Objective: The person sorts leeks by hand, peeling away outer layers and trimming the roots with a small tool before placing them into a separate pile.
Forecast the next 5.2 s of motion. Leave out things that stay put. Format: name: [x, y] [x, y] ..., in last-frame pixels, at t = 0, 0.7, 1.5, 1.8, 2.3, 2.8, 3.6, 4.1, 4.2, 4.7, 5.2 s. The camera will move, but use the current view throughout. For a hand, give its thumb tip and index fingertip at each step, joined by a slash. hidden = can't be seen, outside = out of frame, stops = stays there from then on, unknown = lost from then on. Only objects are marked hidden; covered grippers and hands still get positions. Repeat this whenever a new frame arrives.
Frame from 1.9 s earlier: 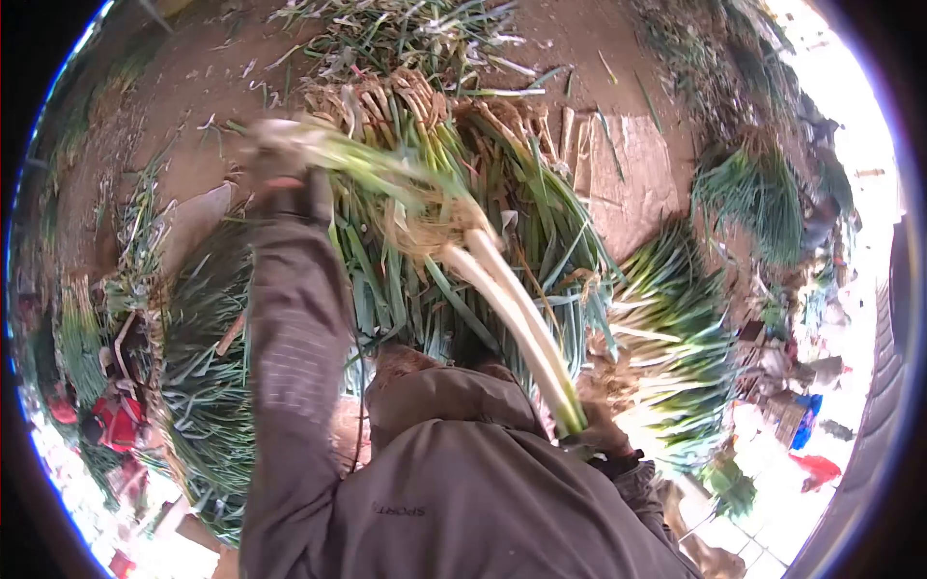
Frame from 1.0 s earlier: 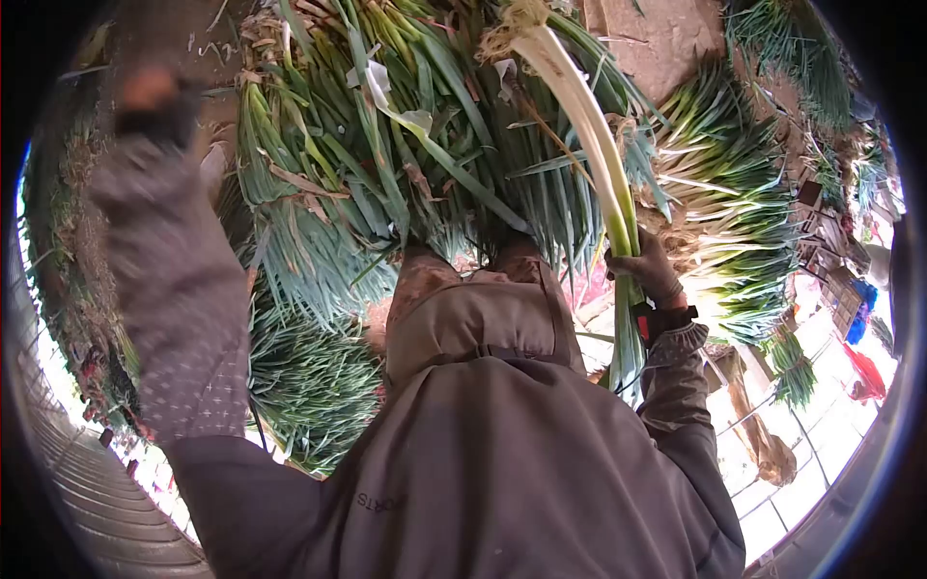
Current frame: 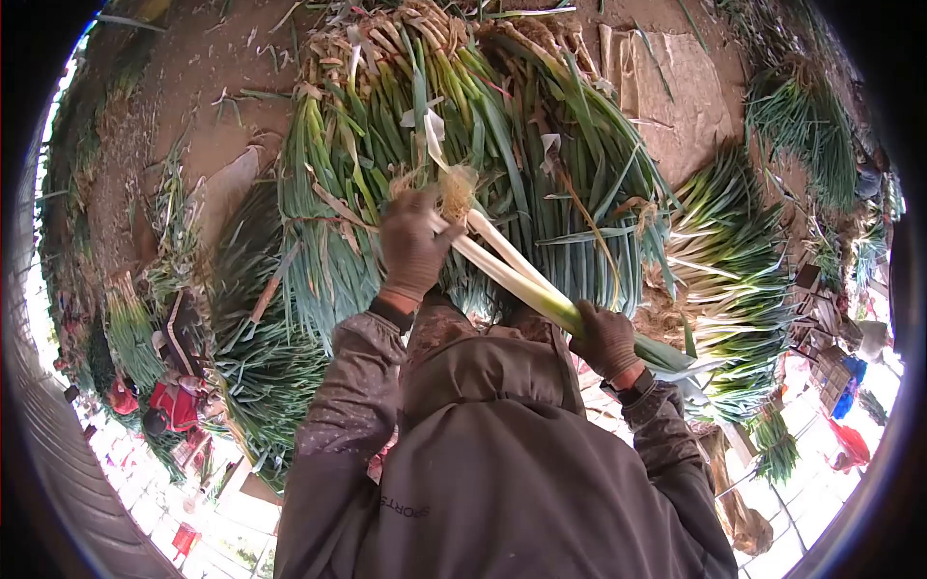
bunch of peeled leeks: [539, 294] [566, 295] [543, 229] [418, 152] [414, 163] [454, 163] [783, 265] hidden hidden hidden hidden
loose leek leaf with white skin: [442, 166] [442, 166] [442, 166] [442, 166] [442, 166] [442, 166] [442, 166] [442, 166] [442, 166] [475, 159] [489, 267]
small wooden-handled knife: hidden hidden hidden hidden hidden hidden hidden hidden hidden [550, 154] [537, 191]
left hand: [462, 227]/[439, 189] [336, 171]/[326, 143] [450, 289]/[445, 287] [406, 243]/[431, 258] [410, 266]/[425, 265] [409, 221]/[426, 223] [813, 225]/[805, 199] [517, 197]/[485, 166] [483, 203]/[446, 175] [474, 164]/[437, 126] [466, 287]/[469, 287]
right hand: [573, 340]/[582, 311] [603, 347]/[610, 322] [577, 207]/[569, 199] [445, 126]/[425, 89] [417, 223]/[418, 232] [456, 258]/[461, 228] [731, 314]/[748, 318] [696, 310]/[707, 312] [676, 247]/[693, 243] [554, 178]/[558, 158] [563, 235]/[562, 233]

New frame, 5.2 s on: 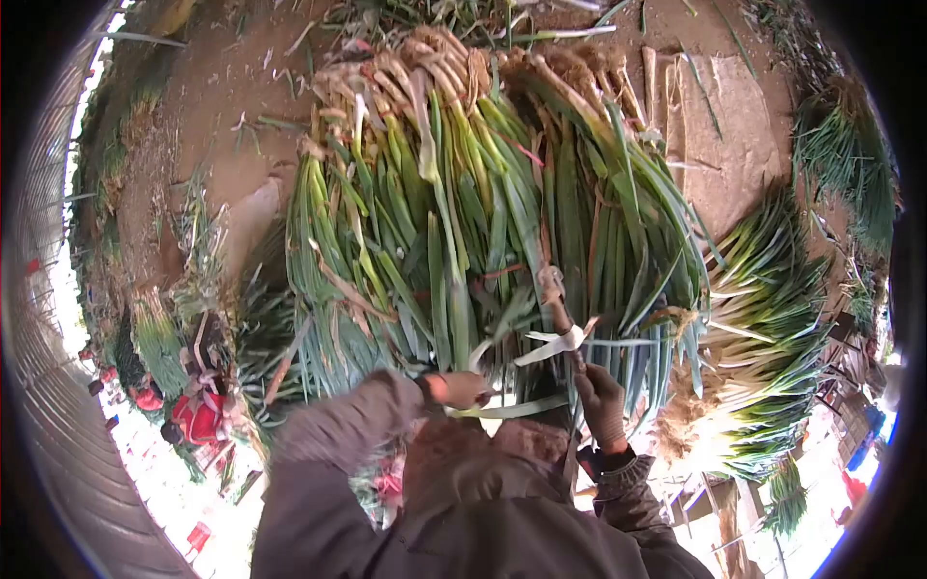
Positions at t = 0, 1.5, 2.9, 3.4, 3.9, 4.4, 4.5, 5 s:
loose leek leaf with white skin: [492, 411] [248, 74] hidden hidden hidden hidden hidden hidden
small wooden-handled knife: [559, 314] [603, 317] [689, 341] [649, 324] [539, 386] [529, 380] [528, 371] [534, 364]
slender leek: hidden hidden [641, 175] [495, 233] [501, 308] [507, 315] stops
left hand: [476, 400]/[480, 398] [352, 95]/[342, 68] [666, 188]/[619, 183] [501, 287]/[471, 234] [502, 344]/[487, 328] [502, 336]/[492, 330] [502, 336]/[492, 331] [494, 333]/[490, 330]
right hand: [581, 373]/[582, 367] [622, 391]/[621, 382] [670, 398]/[678, 375] [642, 389]/[654, 344] [545, 430]/[560, 393] [528, 409]/[546, 384] [529, 402]/[546, 377] [538, 401]/[543, 370]

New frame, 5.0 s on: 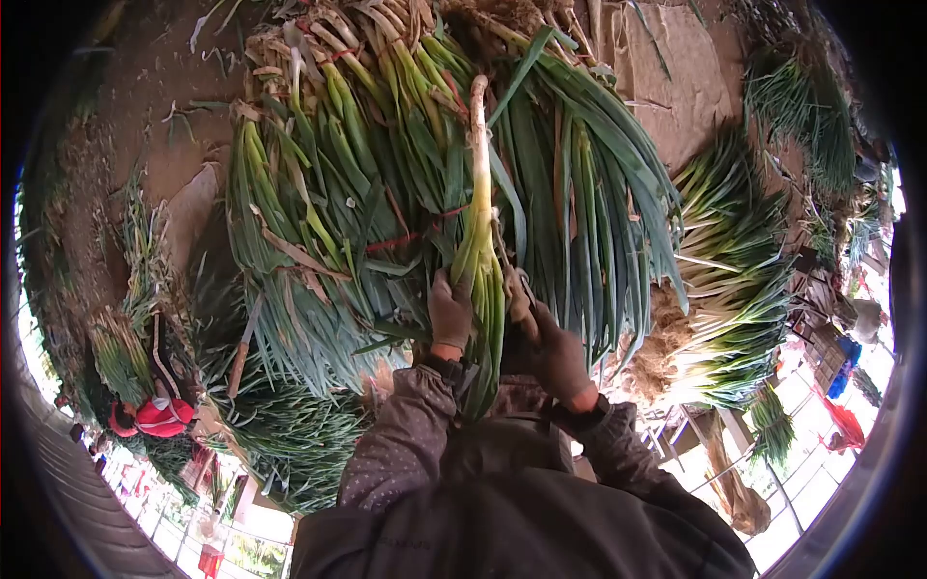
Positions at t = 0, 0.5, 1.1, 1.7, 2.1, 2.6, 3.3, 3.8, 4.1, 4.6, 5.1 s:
small wooden-handled knife: [517, 297] [517, 281] [502, 306] [489, 297] [484, 247] [470, 181] [477, 170] [451, 241] [437, 183] [411, 148] [583, 193]
slender leek: [478, 246] [477, 243] [461, 254] [450, 252] [452, 245] [448, 236] [446, 242] [433, 231] [424, 215] [412, 239] [239, 209]
left hand: [466, 271]/[460, 270] [461, 265]/[460, 268] [450, 265]/[472, 274] [452, 280]/[470, 276] [455, 281]/[474, 278] [449, 299]/[468, 296] [441, 266]/[454, 265] [444, 236]/[416, 223] [436, 216]/[411, 207] [416, 242]/[412, 218] [250, 197]/[242, 187]
right hand: [528, 337]/[528, 302] [524, 323]/[530, 287] [516, 368]/[520, 322] [506, 355]/[508, 312] [494, 289]/[500, 254] [480, 216]/[485, 185] [492, 215]/[488, 183] [476, 274]/[469, 236] [451, 224]/[449, 194] [436, 189]/[431, 162] [585, 248]/[585, 210]

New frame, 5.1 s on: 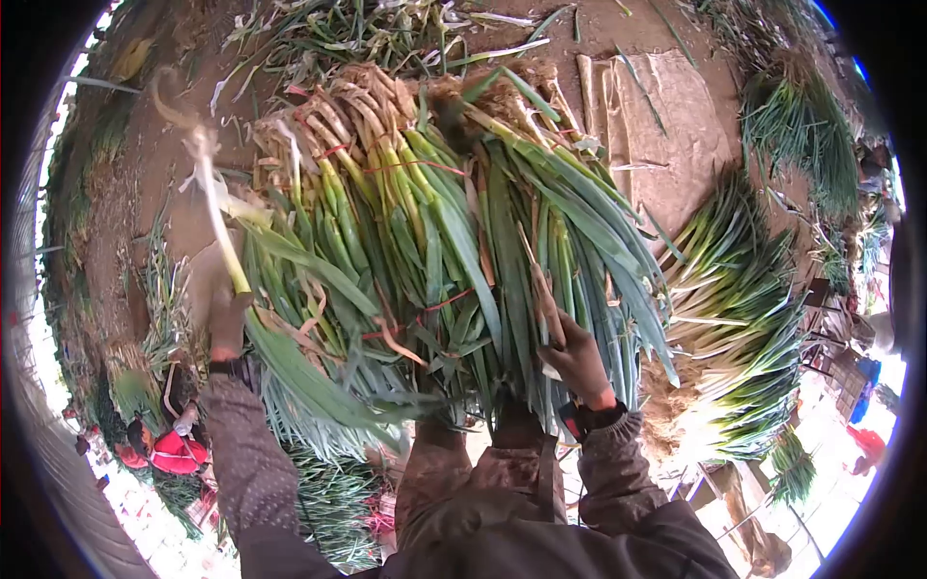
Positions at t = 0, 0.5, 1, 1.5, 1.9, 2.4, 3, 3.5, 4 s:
small wooden-handled knife: [543, 294] [635, 348] [598, 334] [499, 333] [490, 352] [489, 305] [476, 230] [486, 235] [486, 354]
slender leek: [246, 297] [319, 296] stops
leek with long green leaves: [558, 174] [568, 171] [503, 261] [466, 298] [465, 307] [465, 299] [463, 285] [458, 292] [454, 307]
left hand: [253, 293]/[247, 281] [606, 221]/[597, 173] [496, 313]/[502, 309] [462, 349]/[452, 327] [468, 331]/[435, 298] [468, 333]/[454, 290] [471, 333]/[453, 291] [461, 328]/[461, 310] [456, 326]/[455, 316]
right hand: [543, 348]/[546, 310] [617, 402]/[622, 380] [602, 402]/[603, 360] [512, 377]/[515, 343] [506, 389]/[509, 356] [502, 341]/[506, 309] [484, 259]/[490, 235] [499, 278]/[498, 256] [502, 396]/[505, 363]

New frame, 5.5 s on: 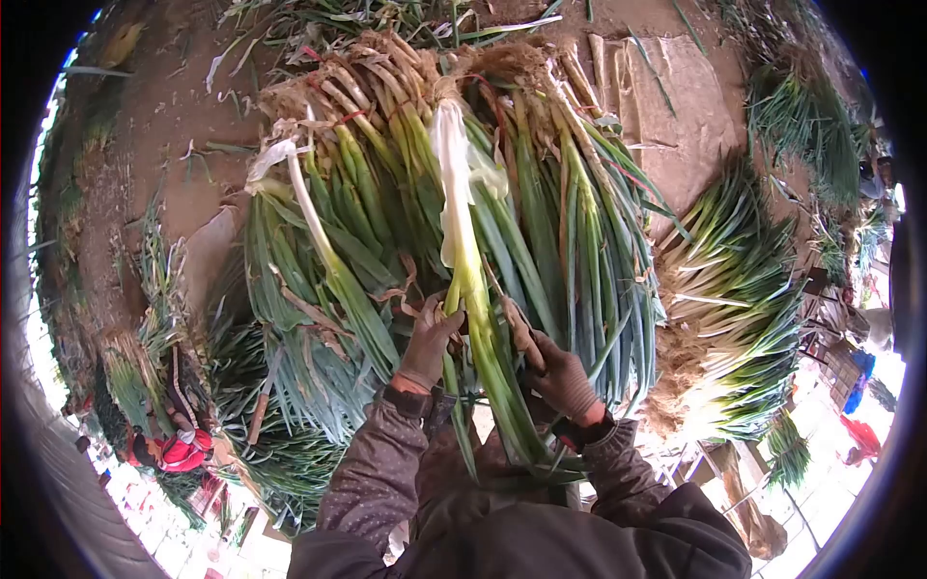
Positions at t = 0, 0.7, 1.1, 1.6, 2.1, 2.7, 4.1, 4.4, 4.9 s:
small wooden-handled knife: [516, 321] [488, 300] [463, 229] [523, 266] [621, 291] [619, 292] [484, 289] [459, 263] [417, 213]
leek with long green leaves: [472, 282] [437, 307] [443, 285] [263, 280] [337, 278] stops
leek with long green leaves: [582, 188] [582, 188] [582, 188] [582, 188] [582, 188] [562, 216] [461, 296] [450, 293] [450, 290]
left hand: [462, 311]/[456, 292] [336, 273]/[326, 264] [457, 302]/[432, 286] [260, 254]/[252, 241] [453, 242]/[434, 225] [572, 238]/[547, 211] [450, 301]/[455, 284] [462, 314]/[452, 289] [460, 317]/[459, 298]
right hand: [530, 372]/[529, 330] [496, 343]/[500, 305] [472, 277]/[477, 247] [526, 319]/[531, 276] [613, 341]/[620, 309] [618, 350]/[620, 315] [507, 316]/[501, 288] [486, 288]/[478, 259] [432, 233]/[430, 212]

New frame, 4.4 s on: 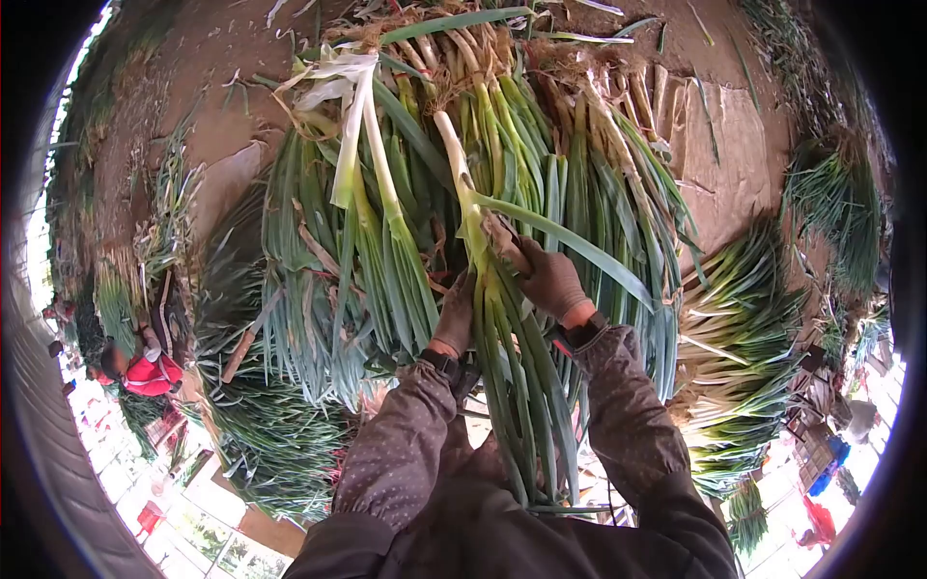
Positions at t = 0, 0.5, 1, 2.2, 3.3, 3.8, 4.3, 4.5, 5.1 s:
small wooden-handled knife: [500, 239] [467, 179] [523, 288] [532, 298] [627, 320] [689, 332] [687, 329] [662, 332] [583, 356]
leek with long green leaves: [482, 268] [480, 265] [491, 280] [494, 305] [358, 240] stops
leek with dry brown skin: [640, 200] [640, 200] [640, 200] [640, 200] [640, 200] [644, 216] [634, 218] [544, 207] [547, 267]
left hand: [489, 292]/[485, 264] [485, 295]/[488, 276] [484, 302]/[485, 279] [473, 297]/[445, 286] [504, 227]/[488, 202] [667, 246]/[642, 200] [641, 219]/[639, 213] [549, 233]/[555, 220] [555, 302]/[544, 284]
right hand: [521, 271]/[519, 239] [478, 203]/[480, 182] [522, 341]/[526, 307] [528, 358]/[529, 336] [610, 371]/[620, 346] [665, 375]/[677, 352] [664, 381]/[676, 350] [649, 393]/[662, 354] [582, 409]/[597, 371]

